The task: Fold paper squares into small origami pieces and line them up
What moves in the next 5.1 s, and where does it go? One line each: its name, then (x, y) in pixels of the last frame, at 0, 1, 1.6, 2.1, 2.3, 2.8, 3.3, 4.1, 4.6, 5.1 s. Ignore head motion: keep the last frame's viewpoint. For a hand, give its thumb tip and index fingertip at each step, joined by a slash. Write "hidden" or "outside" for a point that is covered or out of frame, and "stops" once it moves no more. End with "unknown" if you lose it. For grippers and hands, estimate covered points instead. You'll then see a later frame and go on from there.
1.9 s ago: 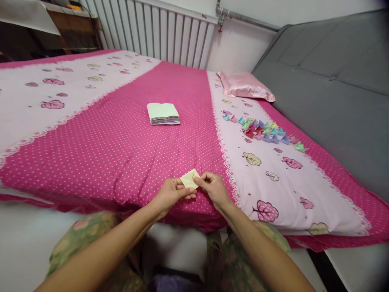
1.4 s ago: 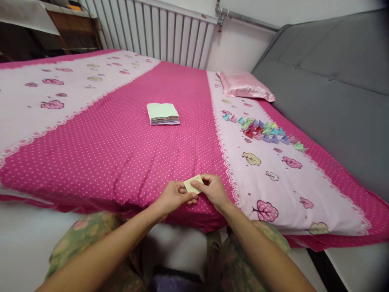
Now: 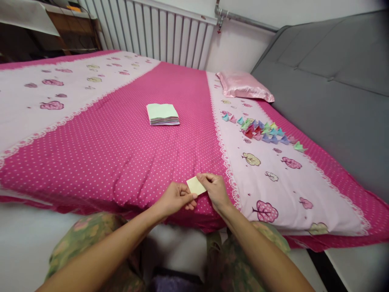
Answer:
pale yellow origami paper: (196, 186) (191, 193) (190, 191) (186, 186) (186, 184) (192, 173) (193, 174) (193, 177) stops
left hand: (202, 196)/(196, 200) (197, 186)/(195, 198) (194, 185)/(195, 193) (190, 180)/(192, 186) (190, 180)/(191, 187) (193, 180)/(190, 165) (193, 186)/(192, 180) (194, 190)/(196, 176) (193, 190)/(196, 181) (189, 185)/(192, 183)
right hand: (198, 174)/(197, 183) (194, 180)/(186, 182) (195, 182)/(188, 173) (198, 191)/(189, 185) (196, 188)/(190, 182) (197, 177)/(196, 174) (199, 177)/(196, 174) (199, 179)/(190, 168) (198, 181)/(190, 167) (196, 182)/(190, 168)

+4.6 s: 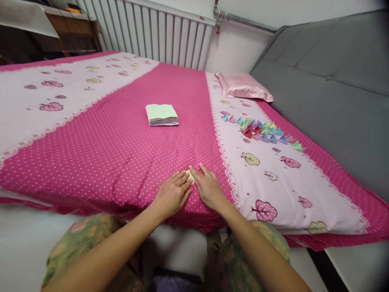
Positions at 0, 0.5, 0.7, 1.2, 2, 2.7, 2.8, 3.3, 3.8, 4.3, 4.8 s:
pale yellow origami paper: (191, 177) (190, 176) (191, 176) (192, 176) (192, 175) (192, 175) (192, 175) (192, 175) (191, 183) (193, 184) (194, 186)
left hand: (192, 190)/(195, 181) (188, 185)/(191, 183) (183, 178)/(185, 174) (185, 175)/(187, 174) (186, 171)/(185, 173) (183, 171)/(185, 169) (184, 171)/(186, 169) (187, 172)/(187, 169) (190, 181)/(189, 187) (192, 183)/(191, 189) (192, 183)/(192, 189)
right hand: (197, 180)/(189, 167) (195, 181)/(189, 168) (194, 183)/(190, 168) (193, 184)/(190, 171) (197, 173)/(195, 175) (201, 174)/(197, 170) (201, 173)/(197, 170) (197, 173)/(197, 172) (191, 180)/(190, 178) (194, 178)/(195, 182) (194, 178)/(196, 182)

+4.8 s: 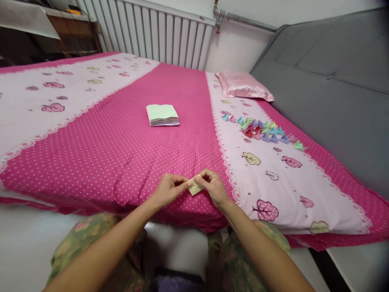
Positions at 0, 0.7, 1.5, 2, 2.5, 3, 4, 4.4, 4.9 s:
pale yellow origami paper: (195, 186) (192, 183) (190, 190) (185, 178) (188, 178) (190, 175) (185, 175) stops
left hand: (192, 183)/(193, 189) (193, 181)/(187, 187) (191, 189)/(187, 192) (189, 180)/(187, 179) (192, 182)/(190, 179) (192, 181)/(190, 180) (185, 179)/(185, 183) (186, 180)/(185, 175) (185, 178)/(185, 184)
right hand: (195, 178)/(197, 182) (190, 182)/(190, 176) (191, 184)/(192, 183) (190, 185)/(194, 184) (190, 184)/(191, 183) (191, 182)/(190, 177) (187, 178)/(185, 179) (189, 176)/(186, 175) (188, 178)/(185, 179)

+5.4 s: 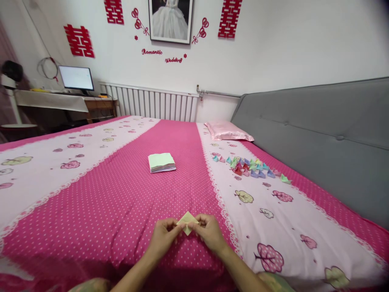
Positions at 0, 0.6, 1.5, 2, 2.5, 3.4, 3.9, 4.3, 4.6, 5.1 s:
left hand: (185, 222)/(182, 233) (183, 220)/(187, 227) (187, 226)/(187, 221) (186, 226)/(186, 221) (185, 226)/(186, 221) (185, 226)/(186, 221) (186, 228)/(187, 221) (186, 227)/(187, 219) (189, 229)/(190, 223) (188, 223)/(185, 224)
right hand: (189, 223)/(190, 227) (190, 221)/(189, 223) stops

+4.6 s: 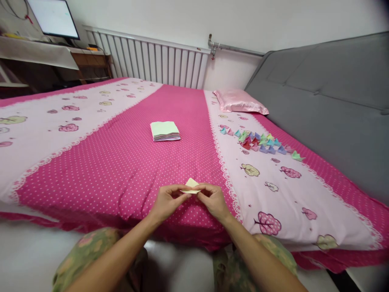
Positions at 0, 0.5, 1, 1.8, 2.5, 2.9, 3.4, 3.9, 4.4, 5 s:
pale yellow origami paper: (191, 187) (192, 185) (192, 187) (190, 191) (189, 192) (190, 190) (190, 196) (189, 198) (189, 194) (192, 196)

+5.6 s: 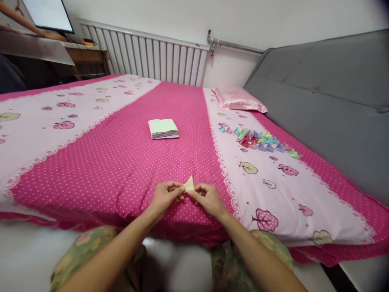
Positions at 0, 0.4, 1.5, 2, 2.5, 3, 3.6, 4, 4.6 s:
pale yellow origami paper: (190, 185) (189, 184) (189, 185) (190, 188) (193, 193) (194, 195) (190, 193) (188, 188) (186, 190)
left hand: (187, 188)/(186, 188) (186, 188)/(186, 188) (186, 187)/(185, 188) (187, 188)/(187, 190) (191, 192)/(189, 196) (191, 193)/(188, 192) (191, 199)/(189, 192) (188, 189)/(186, 184) (191, 193)/(186, 183)
right hand: (189, 192)/(191, 196) (190, 191)/(193, 197) (194, 187)/(192, 189) (194, 187)/(192, 190) (191, 194)/(188, 191) (192, 193)/(188, 190) (191, 194)/(187, 187) (192, 191)/(187, 186) (191, 190)/(188, 184)

